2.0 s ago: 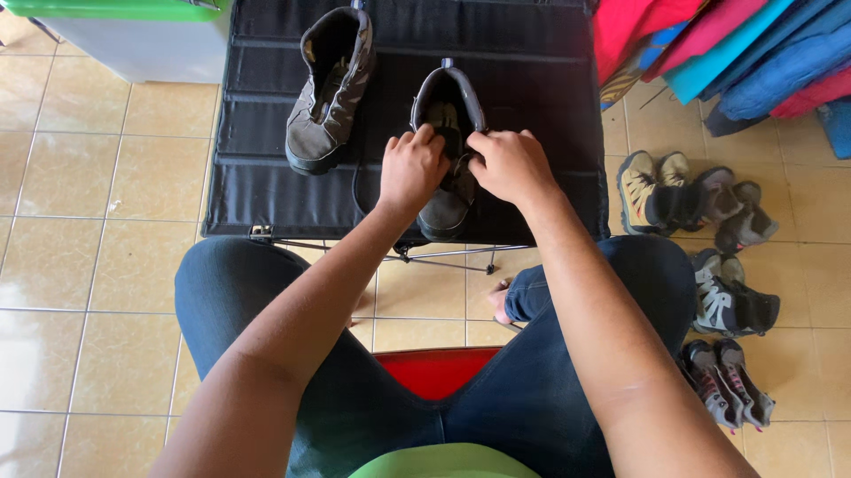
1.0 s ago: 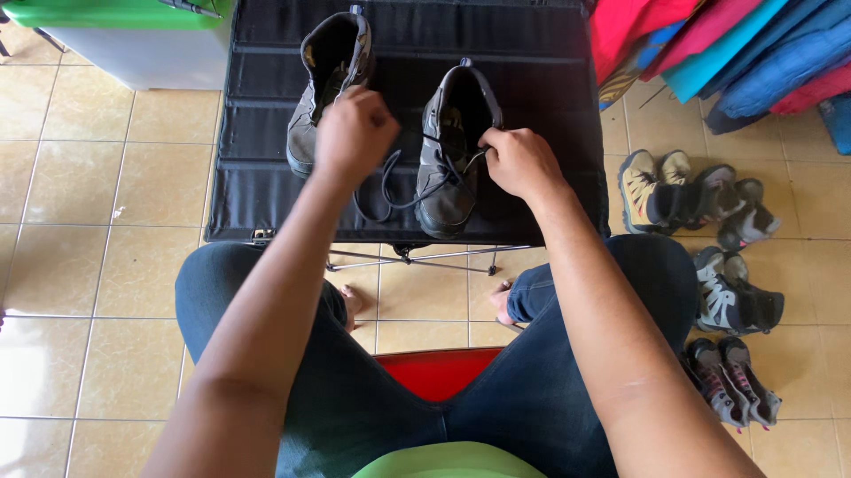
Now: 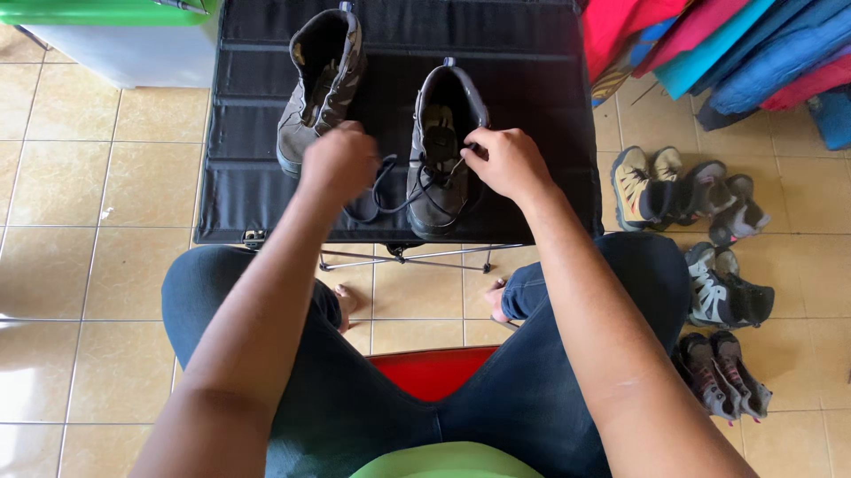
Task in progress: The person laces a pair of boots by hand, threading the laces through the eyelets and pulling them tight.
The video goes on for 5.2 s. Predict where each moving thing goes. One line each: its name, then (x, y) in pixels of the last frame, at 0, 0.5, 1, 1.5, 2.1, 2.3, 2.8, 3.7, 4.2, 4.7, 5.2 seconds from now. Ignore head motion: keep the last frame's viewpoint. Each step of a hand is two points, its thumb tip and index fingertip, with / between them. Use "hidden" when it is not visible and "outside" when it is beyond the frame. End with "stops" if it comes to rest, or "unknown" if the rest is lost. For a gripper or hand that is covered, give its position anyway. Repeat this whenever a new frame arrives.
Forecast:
dark bootlace: (428, 178) (446, 171) (432, 175) (438, 174) (437, 173) (434, 173) (438, 159) (438, 173) (430, 169) (438, 163) (438, 165)
left hand: (373, 159)/(368, 160) (442, 163)/(439, 160) (419, 156)/(421, 123) (427, 154)/(423, 149) (430, 191)/(419, 188) (428, 174)/(419, 174) (404, 137)/(402, 128) (415, 170)/(417, 165) (420, 185)/(411, 145) (425, 167)/(416, 154) (418, 158)/(418, 151)
right hand: (466, 151)/(466, 143) (463, 153)/(459, 145) (462, 152)/(459, 147) (462, 153)/(462, 156) (449, 180)/(439, 164) (438, 191)/(436, 173) (478, 137)/(482, 146) (512, 182)/(520, 189) (443, 161)/(444, 151) (474, 126)/(473, 127) (476, 119)/(476, 119)

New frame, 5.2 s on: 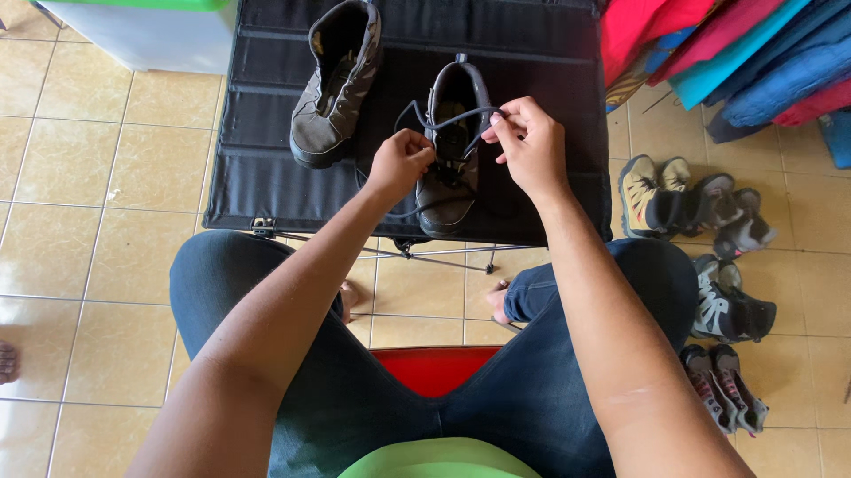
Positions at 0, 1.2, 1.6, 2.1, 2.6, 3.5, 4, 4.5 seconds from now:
dark bootlace: (452, 162) (450, 164) (449, 169) (449, 171) (452, 170) (466, 178) stops
left hand: (432, 154)/(431, 147) (430, 158)/(436, 149) (424, 151)/(429, 145) (433, 172)/(441, 159) (445, 170)/(446, 157) (466, 165)/(455, 167) stops
right hand: (494, 117)/(494, 118) (479, 127)/(478, 123) (470, 156)/(474, 163) (467, 166)/(469, 162) (458, 162)/(461, 166) (477, 173)/(485, 176) (473, 174)/(480, 158) (519, 182)/(524, 182)

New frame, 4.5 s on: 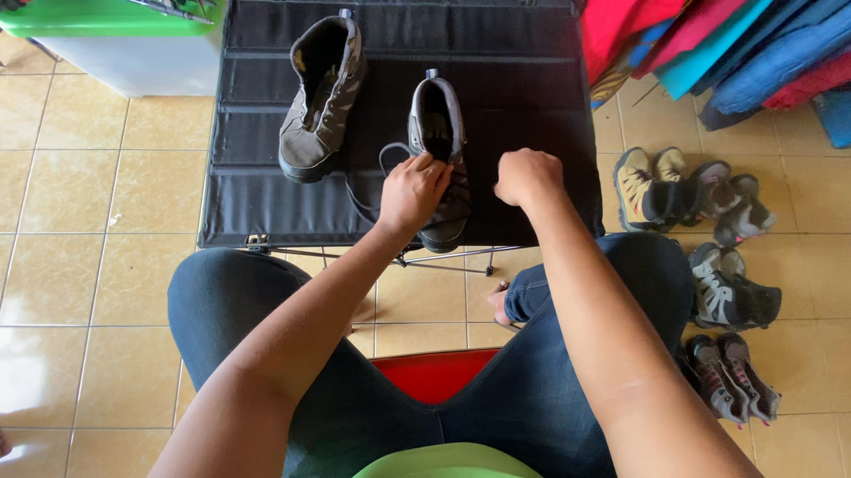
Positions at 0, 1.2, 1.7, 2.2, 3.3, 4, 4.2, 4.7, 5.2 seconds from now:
left hand: (450, 169)/(438, 180) (450, 173)/(441, 183) (446, 172)/(437, 172) (451, 163)/(441, 165) (439, 161)/(433, 155) (442, 154)/(438, 145) (440, 153)/(436, 144) (442, 151)/(439, 143) (445, 163)/(446, 154)
right hand: (506, 185)/(511, 184) (519, 188)/(518, 189) (456, 176)/(458, 178) (522, 188)/(516, 195) (492, 174)/(486, 171) (474, 151)/(470, 154) (471, 150)/(469, 156) (460, 147)/(461, 144) (457, 156)/(459, 151)

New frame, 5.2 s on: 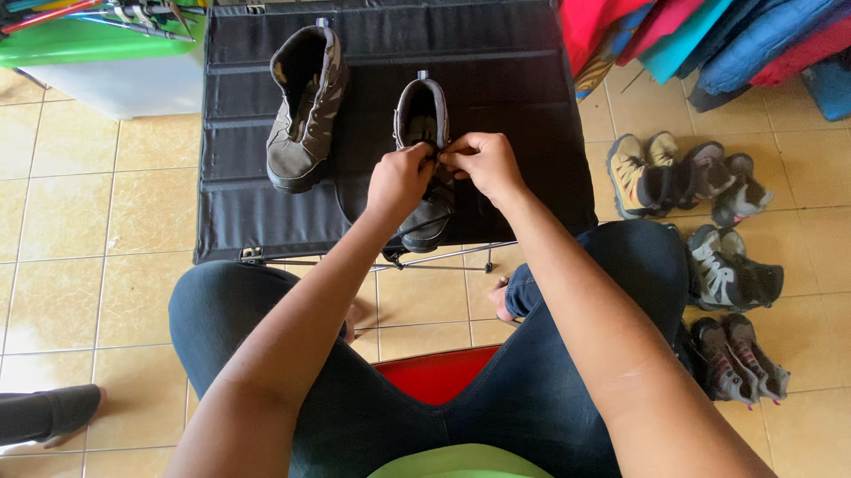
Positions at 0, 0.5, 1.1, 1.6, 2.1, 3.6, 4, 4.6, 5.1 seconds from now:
dark bootlace: (433, 186) (417, 185) (428, 188) (413, 179) (423, 187) (435, 175) (440, 171) (412, 175) (429, 169)
left hand: (431, 164)/(432, 155) (370, 138)/(365, 139) (429, 165)/(422, 160) (313, 140)/(300, 123) (419, 164)/(419, 158) (416, 185)/(415, 173) (416, 185)/(422, 162) (406, 180)/(415, 165) (421, 177)/(425, 159)
right hand: (441, 157)/(444, 151) (448, 147)/(441, 124) (441, 147)/(433, 131) (446, 144)/(437, 132) (440, 146)/(433, 132) (500, 122)/(502, 121) (574, 94)/(562, 93) (411, 221)/(407, 200) (491, 149)/(486, 149)

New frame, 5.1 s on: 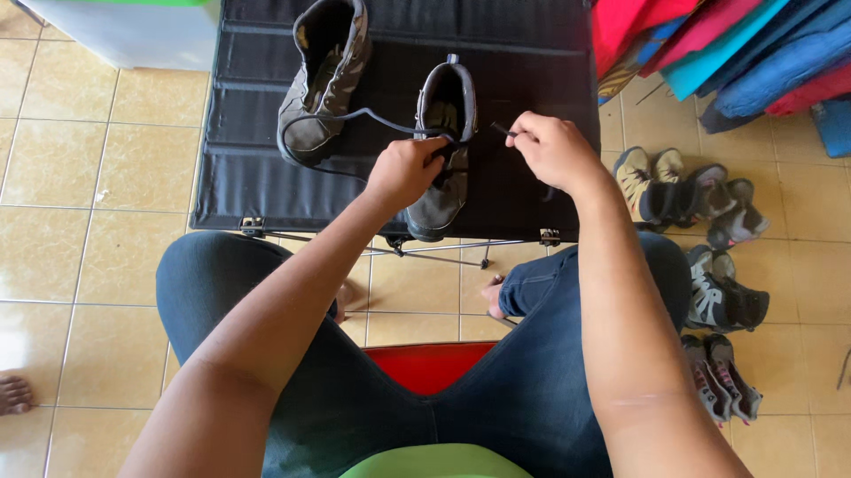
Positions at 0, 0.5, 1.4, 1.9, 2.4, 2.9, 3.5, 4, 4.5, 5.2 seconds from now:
dark bootlace: (449, 154) (453, 163) (452, 164) (444, 162) (442, 163) (430, 161) (443, 167) (429, 157) stops
left hand: (439, 162)/(445, 144) (446, 163)/(449, 156) (448, 165)/(448, 157) (448, 164)/(437, 156) (442, 163)/(429, 159) (379, 157)/(368, 154) (440, 154)/(437, 156) (401, 139)/(404, 126) (339, 134)/(334, 130) (386, 134)/(384, 130)
right hand: (518, 141)/(511, 140) (470, 165)/(469, 165) (460, 163)/(458, 165) (452, 166)/(454, 148) (457, 159)/(444, 148) (478, 154)/(464, 151) (472, 160)/(459, 150) (479, 149)/(466, 150) stops

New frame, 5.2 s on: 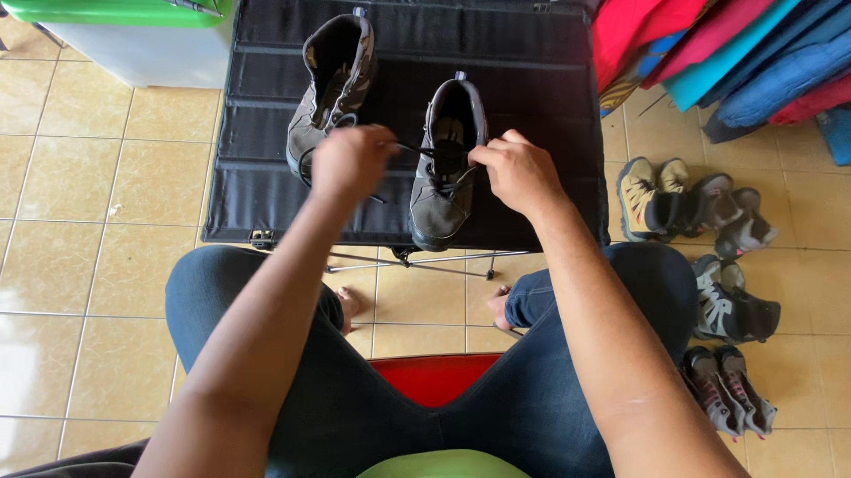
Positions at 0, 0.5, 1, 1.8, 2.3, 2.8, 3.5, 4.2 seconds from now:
dark bootlace: (436, 163) (433, 178) (427, 176) (431, 168) (432, 170) (442, 154) (458, 135) (482, 128)
left hand: (392, 148)/(391, 144) (413, 177)/(415, 166) (422, 175)/(416, 172) (422, 126)/(422, 120) (298, 74)/(315, 75) (429, 176)/(400, 181) (454, 179)/(448, 174) (444, 169)/(452, 158)
right hand: (486, 158)/(474, 166) (470, 168)/(467, 170) (448, 166)/(451, 165) (475, 154)/(473, 150) (496, 151)/(498, 157) (476, 124)/(477, 123) (489, 109)/(488, 114) (571, 74)/(567, 80)

